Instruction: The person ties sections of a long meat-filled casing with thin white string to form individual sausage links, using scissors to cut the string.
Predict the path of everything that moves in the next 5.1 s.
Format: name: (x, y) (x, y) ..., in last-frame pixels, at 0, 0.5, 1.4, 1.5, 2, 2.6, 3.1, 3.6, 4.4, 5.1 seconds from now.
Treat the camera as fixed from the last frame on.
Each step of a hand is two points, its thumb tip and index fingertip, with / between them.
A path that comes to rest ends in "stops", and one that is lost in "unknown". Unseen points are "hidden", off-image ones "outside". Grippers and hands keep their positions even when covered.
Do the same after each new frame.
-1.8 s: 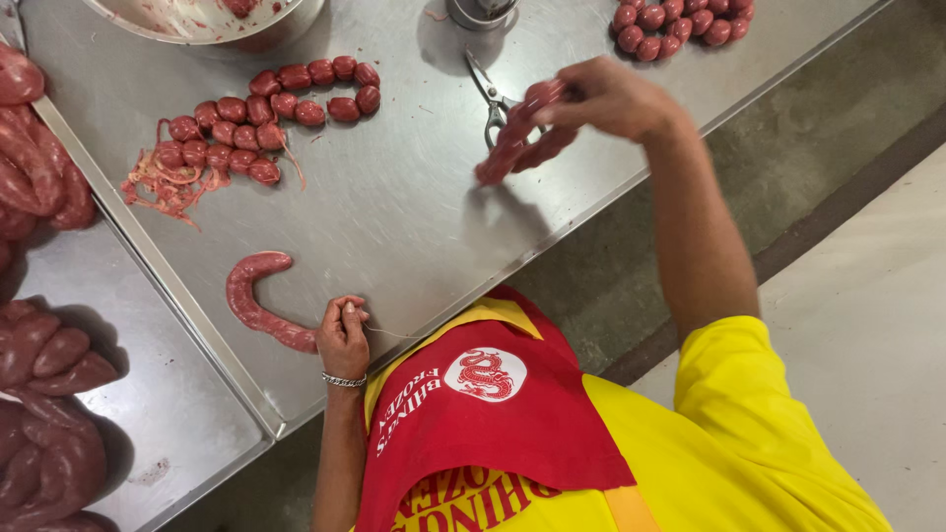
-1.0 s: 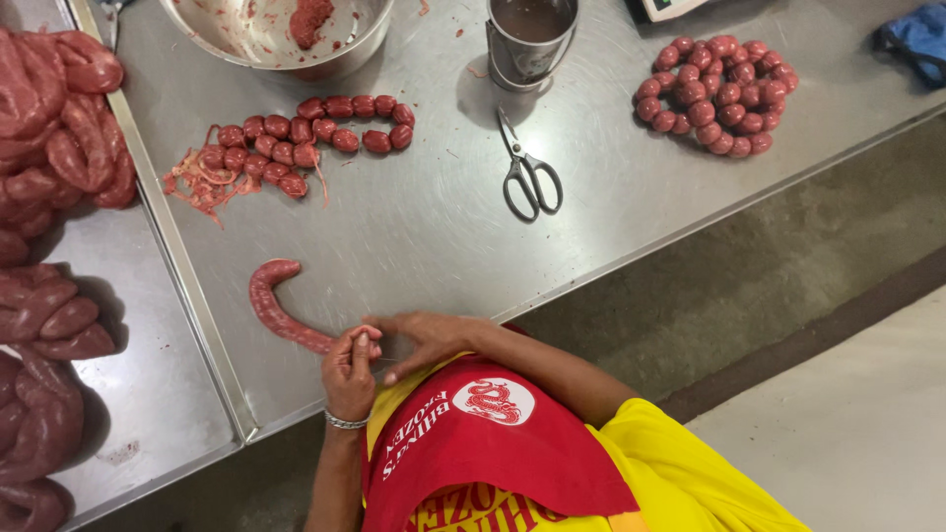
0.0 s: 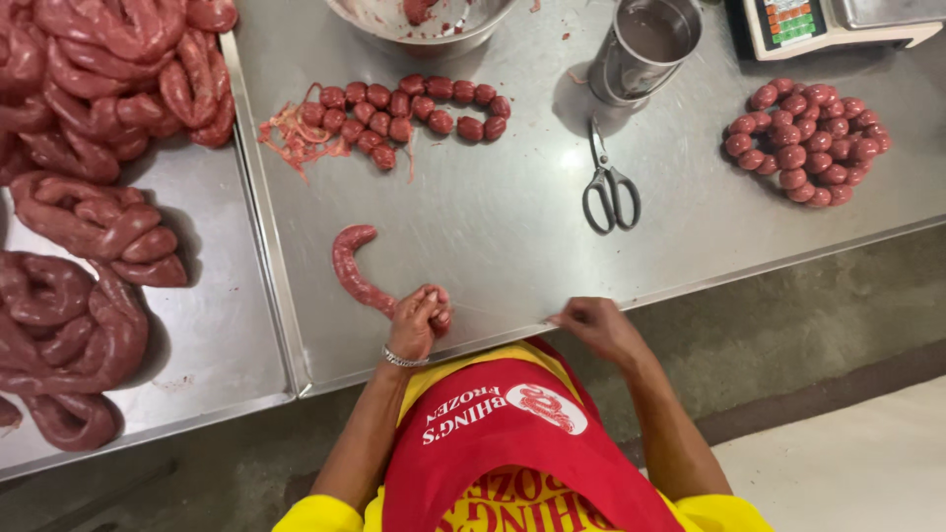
long meat-filled sausage casing: (362, 290) (378, 289) (372, 289) (373, 288) (362, 287) (361, 293) (351, 295) (355, 305) (399, 307) (421, 300)
thin white string: (500, 315) hidden hidden hidden hidden hidden hidden hidden hidden (560, 271)
left hand: (437, 293)/(441, 298) (458, 297)/(465, 283) (469, 321)/(480, 303) (453, 306)/(464, 308) (433, 275)/(442, 287) (448, 302)/(451, 281) (431, 292)/(441, 292) (424, 293)/(427, 276) (377, 299)/(360, 278) (396, 317)/(394, 280)
right hand: (550, 321)/(559, 328) (458, 346)/(460, 324) (484, 303)/(485, 308) (494, 295)/(494, 300) (495, 328)/(505, 334) (453, 292)/(455, 289) (501, 306)/(506, 301) (592, 266)/(595, 279) (453, 278)/(443, 263) (401, 274)/(397, 280)

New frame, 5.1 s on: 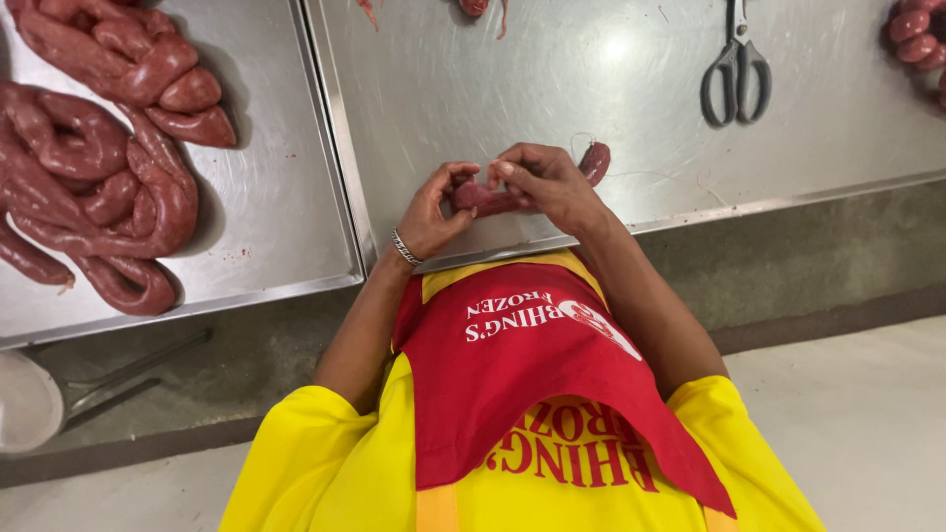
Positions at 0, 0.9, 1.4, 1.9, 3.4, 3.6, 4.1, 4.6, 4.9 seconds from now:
long meat-filled sausage casing: (510, 199) (575, 216) (578, 220) (524, 229) (556, 186) (574, 187) (558, 216) (560, 226) (515, 223)
left hand: (474, 214)/(476, 170) (479, 159)/(490, 181) (466, 158)/(482, 168) (420, 162)/(434, 181) (509, 183)/(505, 204) (534, 179)/(532, 202) (497, 148)/(498, 177) (452, 154)/(460, 187) (416, 150)/(429, 180)
right hand: (497, 166)/(488, 172) (506, 234)/(513, 219) (512, 229)/(519, 215) (515, 224)/(522, 217) (570, 166)/(584, 157) (617, 140)/(629, 133) (612, 127)/(598, 112) (489, 225)/(511, 220) (519, 234)/(534, 212)

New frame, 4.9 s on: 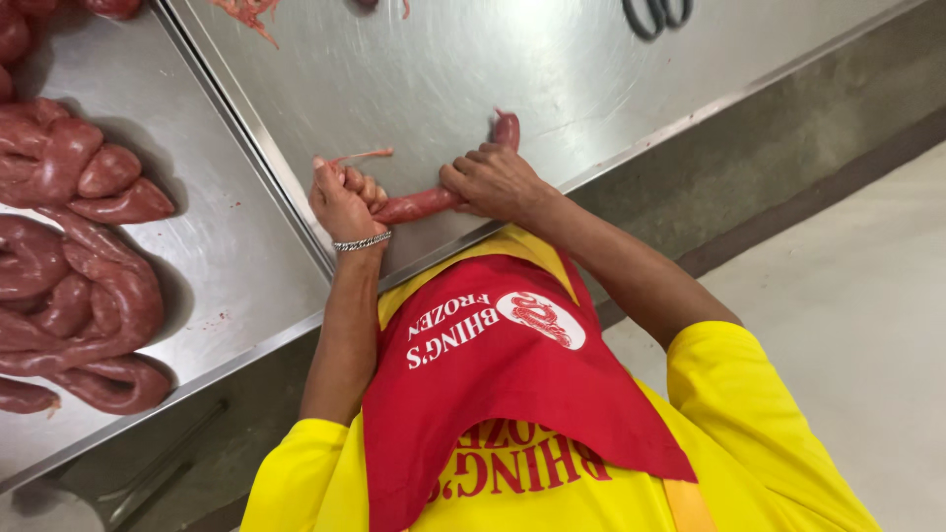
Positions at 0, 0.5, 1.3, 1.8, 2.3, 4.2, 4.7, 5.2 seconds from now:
long meat-filled sausage casing: (443, 197) (455, 161) (463, 164) (477, 171) (473, 132) (479, 119) (481, 117) (474, 110)
thin white string: hidden hidden hidden (637, 85) (644, 53) (636, 38) stops
left hand: (315, 160)/(341, 184) (256, 187)/(284, 199) (476, 185)/(443, 166) (488, 177)/(461, 180) (485, 142)/(465, 128) (492, 123)/(469, 108) (498, 116)/(474, 103) (490, 113)/(466, 100)
right hand: (452, 206)/(458, 179) (503, 167)/(525, 126) (514, 162)/(509, 119) (712, 70)/(715, 89) (738, 57)/(754, 41) unknown

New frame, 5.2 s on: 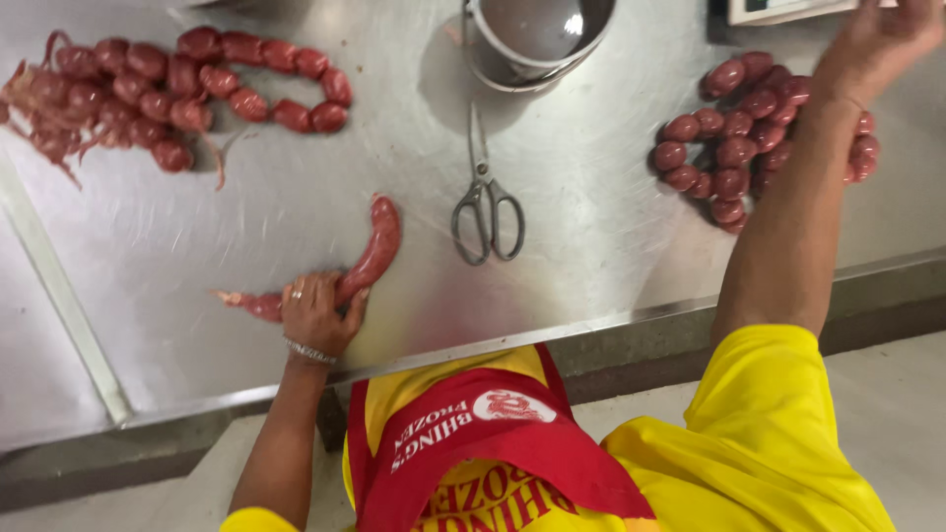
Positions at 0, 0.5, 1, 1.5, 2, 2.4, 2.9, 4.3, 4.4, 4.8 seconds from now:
long meat-filled sausage casing: (346, 285) (340, 276) (355, 315) (360, 312) (369, 312) (372, 311) (373, 311) (366, 306) (370, 302) (374, 295)
left hand: (363, 289)/(339, 275) (373, 282)/(348, 258) (393, 323)/(371, 282) (391, 315)/(378, 279) (391, 315)/(381, 282) (390, 315)/(382, 282) (393, 315)/(387, 280) (401, 300)/(379, 273) (403, 297)/(381, 272) (404, 290)/(382, 265)

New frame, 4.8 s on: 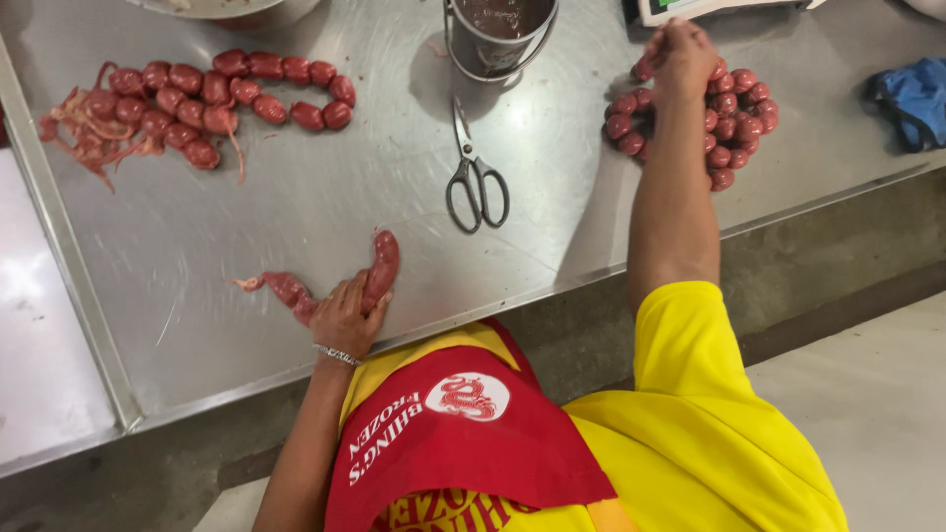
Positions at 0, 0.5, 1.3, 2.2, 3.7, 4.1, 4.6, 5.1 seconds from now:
long meat-filled sausage casing: (359, 301) (346, 307) (332, 333) (337, 351) (323, 339) (341, 342) (333, 323) (323, 319)
thin white string: hidden hidden hidden hidden (448, 431) (501, 402) (495, 393) (485, 379)
left hand: (388, 295)/(365, 273) (378, 300)/(353, 279) (347, 343)/(323, 331) (355, 367)/(319, 329) (342, 294)/(353, 308) (338, 304)/(364, 300) (345, 292)/(350, 302) (341, 294)/(340, 323)

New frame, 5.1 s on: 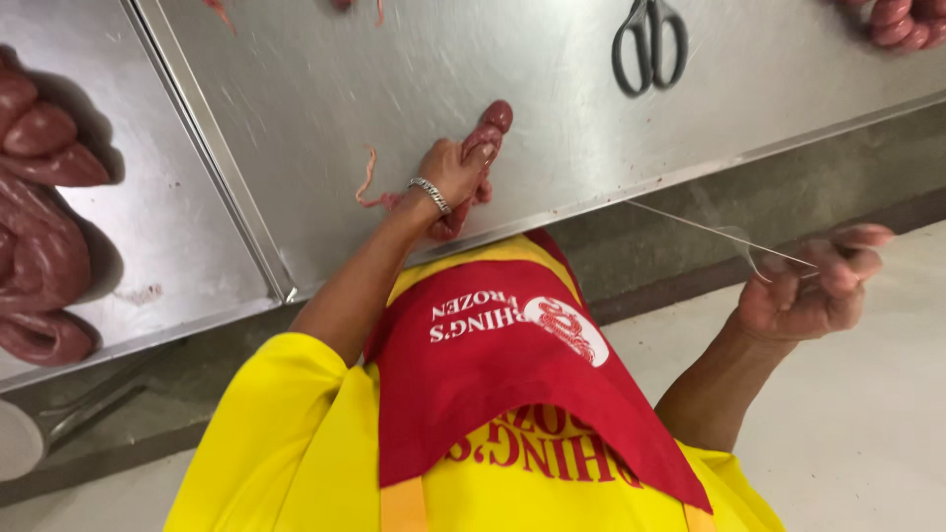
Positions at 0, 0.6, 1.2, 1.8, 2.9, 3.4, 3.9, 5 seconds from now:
long meat-filled sausage casing: (467, 177) (473, 175) (470, 175) (466, 190) (505, 155) (516, 160) (527, 142) (513, 132)
thin white string: (717, 232) hidden hidden (625, 267) (563, 184) stops
left hand: (491, 149)/(483, 184) (488, 157)/(490, 174) (482, 152)/(491, 170) (472, 154)/(484, 170) (519, 156)/(516, 150) (529, 161)/(520, 148) (542, 143)/(533, 133) (530, 134)/(521, 132)
right hand: (771, 263)/(775, 247) (520, 161)/(529, 146) (601, 190)/(593, 180) (669, 299)/(656, 306) unknown

